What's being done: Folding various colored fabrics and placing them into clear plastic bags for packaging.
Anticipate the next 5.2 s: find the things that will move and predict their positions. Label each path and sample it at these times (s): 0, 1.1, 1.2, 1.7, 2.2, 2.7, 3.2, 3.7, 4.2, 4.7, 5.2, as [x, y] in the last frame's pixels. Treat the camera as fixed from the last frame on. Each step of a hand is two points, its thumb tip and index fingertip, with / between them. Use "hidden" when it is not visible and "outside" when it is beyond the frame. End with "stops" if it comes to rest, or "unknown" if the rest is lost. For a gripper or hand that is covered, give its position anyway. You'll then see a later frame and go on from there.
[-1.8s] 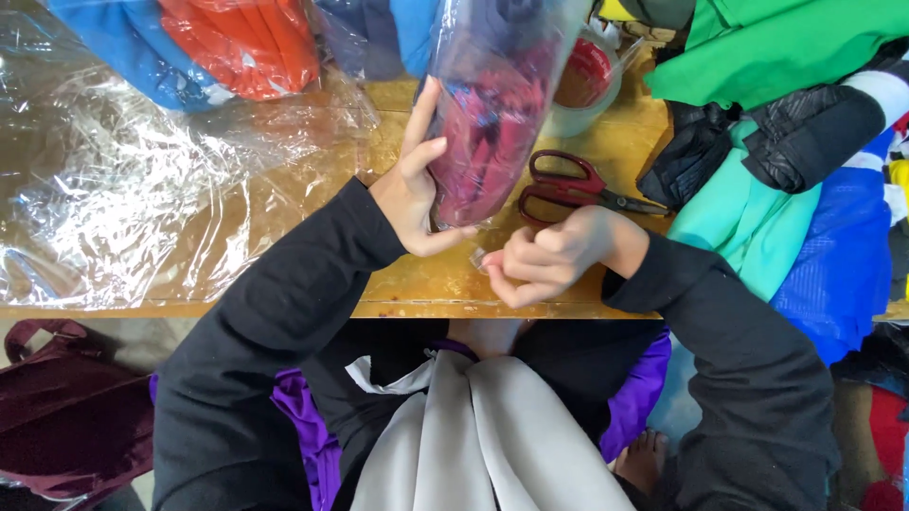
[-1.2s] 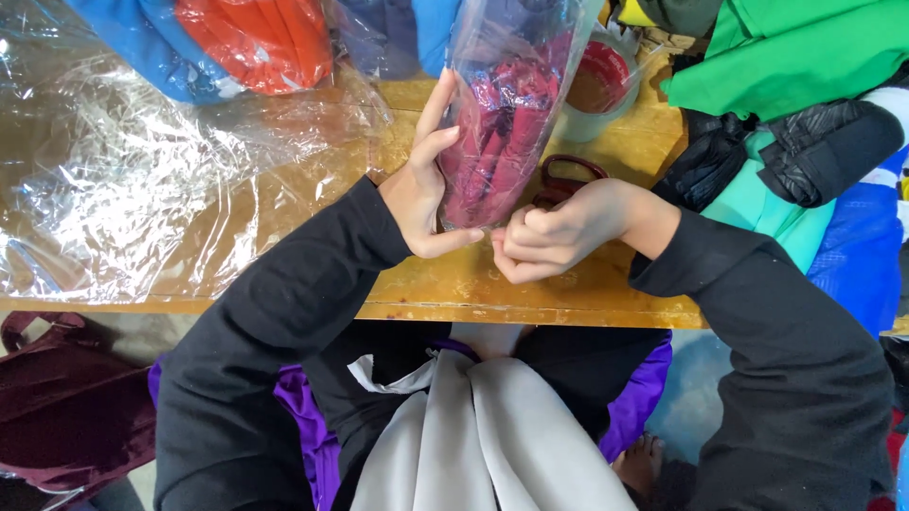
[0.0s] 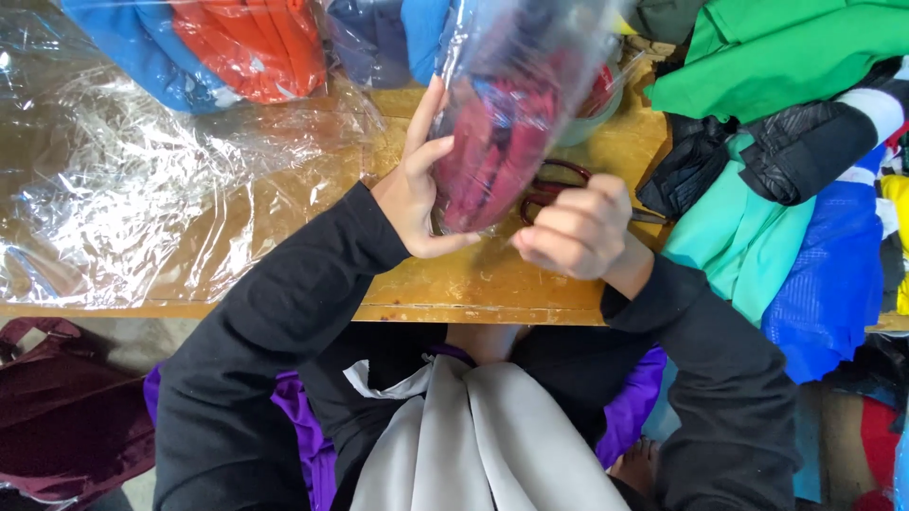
clear plastic bag of navy and maroon fabric: [504, 121] [502, 113] [502, 112] [504, 113] [501, 113] [505, 113] [511, 113] [537, 117] [499, 107] [497, 106] [510, 112]
small piece of clear tape: [511, 241] [489, 236] [490, 240] [486, 225] [499, 244] [482, 224] [476, 228] [474, 237] [488, 218] stops
left hand: [485, 229]/[455, 138] [479, 225]/[500, 186] [480, 225]/[500, 185] [483, 224]/[501, 182] [487, 225]/[500, 177] [488, 222]/[504, 175] [491, 237]/[508, 179] [476, 245]/[520, 185] [498, 223]/[501, 153] [494, 216]/[497, 149] [481, 226]/[506, 163]
right hand: [516, 243]/[527, 234] [494, 230]/[509, 238] [490, 228]/[501, 232] [486, 226]/[493, 227] [496, 253]/[505, 254] [485, 218]/[496, 232] [482, 220]/[488, 227] [484, 229]/[487, 229] [499, 218]/[496, 213] [495, 229]/[496, 218] [492, 239]/[498, 233]

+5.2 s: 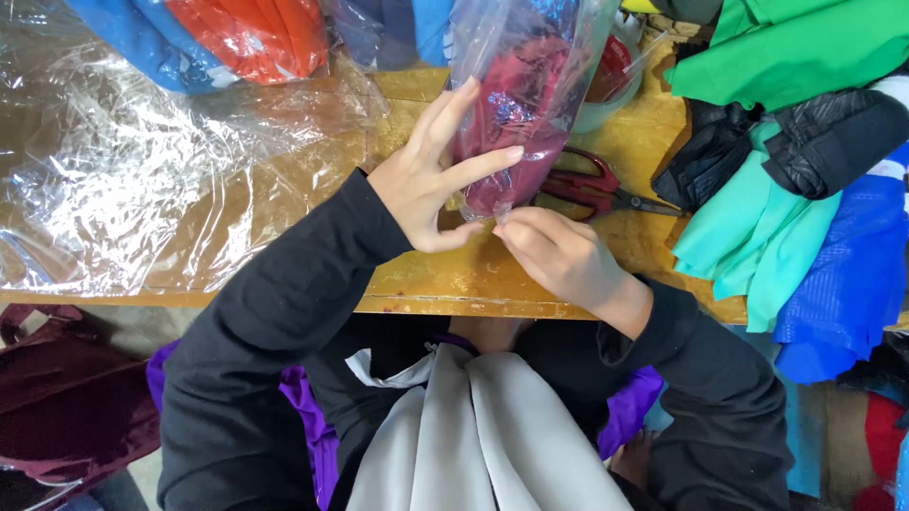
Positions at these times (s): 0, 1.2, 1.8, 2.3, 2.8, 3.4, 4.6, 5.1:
clear plastic bag of navy and maroon fabric: [521, 99] [521, 102] [553, 108] [522, 146] [415, 62] [477, 93] [515, 92] [529, 98]
left hand: [488, 219]/[516, 154] [496, 222]/[507, 144] [474, 181]/[427, 65] [461, 160]/[432, 75] [414, 135]/[358, 91] [471, 192]/[442, 107] [490, 220]/[468, 99] [477, 236]/[474, 103]
right hand: [499, 233]/[506, 228] [497, 245]/[502, 239] [495, 210]/[581, 126] [556, 215]/[593, 142] [508, 176]/[537, 115] [497, 229]/[506, 239] [498, 245]/[481, 209] [498, 228]/[508, 224]

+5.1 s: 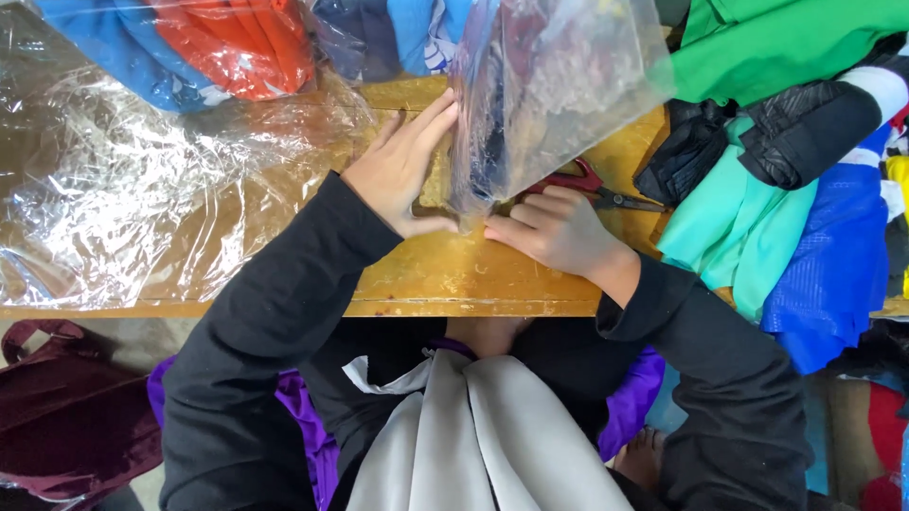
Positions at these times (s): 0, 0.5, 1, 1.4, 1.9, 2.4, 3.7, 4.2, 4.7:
clear plastic bag of navy and maroon fabric: [508, 99] [531, 104] [512, 98] [499, 94] [492, 96] [471, 100] [513, 92] [489, 95] [484, 92]
roll of clear tape: [580, 74] [580, 74] [580, 74] [580, 74] [580, 74] [580, 74] [602, 64] [611, 80] [605, 84]
left hand: [465, 236]/[455, 106] [470, 216]/[462, 109] [492, 213]/[469, 119] [483, 207]/[453, 103] [486, 213]/[445, 137] [518, 210]/[505, 109] [500, 225]/[493, 199] [495, 224]/[493, 187] [499, 213]/[495, 188]
right hand: [486, 227]/[495, 223] [470, 220]/[479, 231] [478, 215]/[476, 219] [467, 220]/[482, 207] [556, 149]/[542, 118] [506, 184]/[488, 123] [560, 93]/[689, 35] [576, 119]/[705, 48] [665, 83]/[662, 89]

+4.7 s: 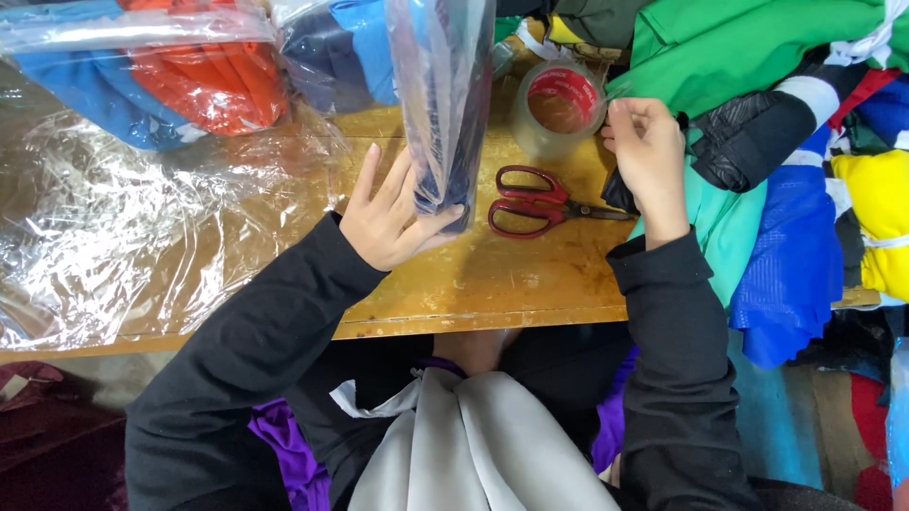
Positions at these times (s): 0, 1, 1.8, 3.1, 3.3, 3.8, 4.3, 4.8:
clear plastic bag of navy and maroon fabric: [445, 121] [455, 119] [466, 121] [481, 117] [482, 117] [482, 117] [482, 116] [476, 107]
left hand: [469, 232]/[460, 210] [461, 239]/[472, 200] [468, 257]/[471, 192] [450, 208]/[481, 187] [451, 210]/[480, 189] [445, 209]/[479, 190] [446, 221]/[478, 189] [463, 210]/[480, 184]
right hand: [614, 104]/[613, 109] [477, 248]/[475, 249] [449, 251]/[459, 249] [455, 249]/[463, 249] [452, 245]/[462, 245] [453, 239]/[468, 241] [454, 229]/[480, 241] [463, 226]/[487, 241]

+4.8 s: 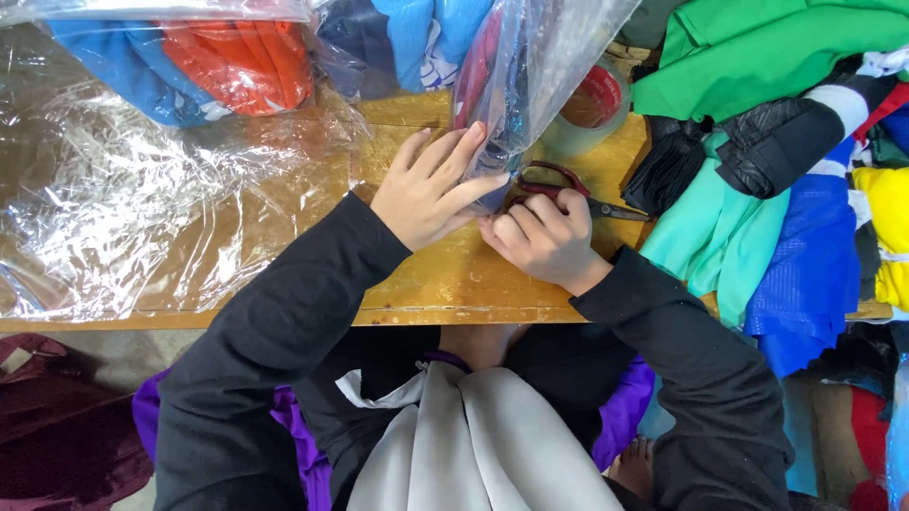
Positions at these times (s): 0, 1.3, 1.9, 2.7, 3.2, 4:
clear plastic bag of navy and maroon fabric: [511, 97] [438, 98] [450, 116] [469, 136] [463, 135] [459, 130]
left hand: [490, 201]/[510, 175] [486, 178]/[424, 100] [415, 173]/[397, 98] [412, 133]/[401, 96] [395, 122]/[389, 119] [398, 134]/[391, 114]
right hand: [490, 217]/[512, 233] [501, 193]/[483, 201] [517, 187]/[537, 116] [538, 168]/[539, 139] [531, 178]/[538, 118] [553, 161]/[570, 88]

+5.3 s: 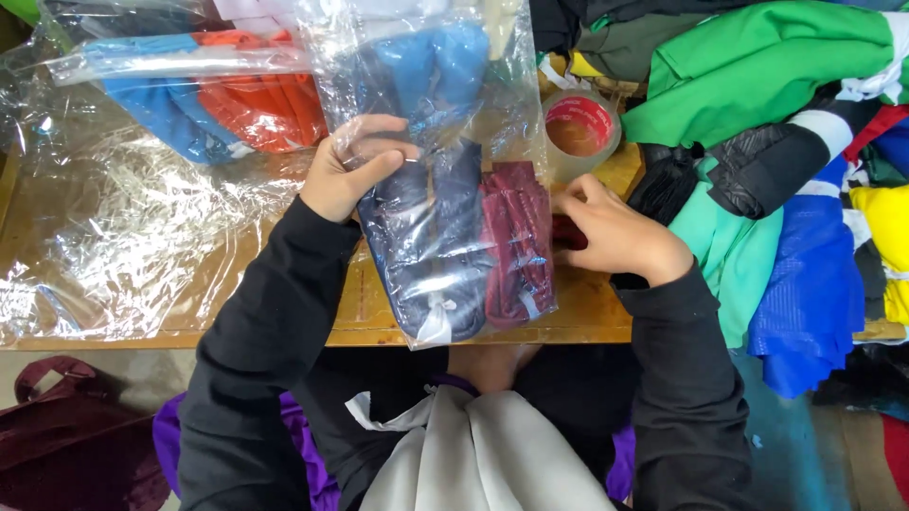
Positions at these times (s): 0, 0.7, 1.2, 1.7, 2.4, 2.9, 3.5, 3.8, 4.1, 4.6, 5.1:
clear plastic bag of navy and maroon fabric: [452, 220] [469, 266] [458, 273] [458, 272] [467, 271] stops
red-handled scissors: [568, 231] [576, 234] [598, 193] [698, 88] [752, 117] [515, 207] [479, 173] [486, 191] [485, 160] [525, 312] [532, 307]
left hand: [401, 156]/[402, 121] [418, 217]/[413, 206] [406, 236]/[390, 228] [403, 218]/[373, 240] [410, 163]/[352, 118] [478, 211]/[480, 175] [456, 204]/[463, 185] [475, 228]/[482, 225] [414, 174]/[425, 160] [422, 176]/[431, 165] [423, 174]/[433, 163]
right hand: [551, 260]/[553, 210] [565, 260]/[578, 213] [587, 229]/[618, 174] [686, 93]/[714, 86] [827, 89]/[820, 100] [563, 161]/[544, 148] [461, 235]/[513, 162] [464, 216]/[474, 154] [468, 188]/[464, 151] [521, 287]/[513, 265] [516, 308]/[522, 299]

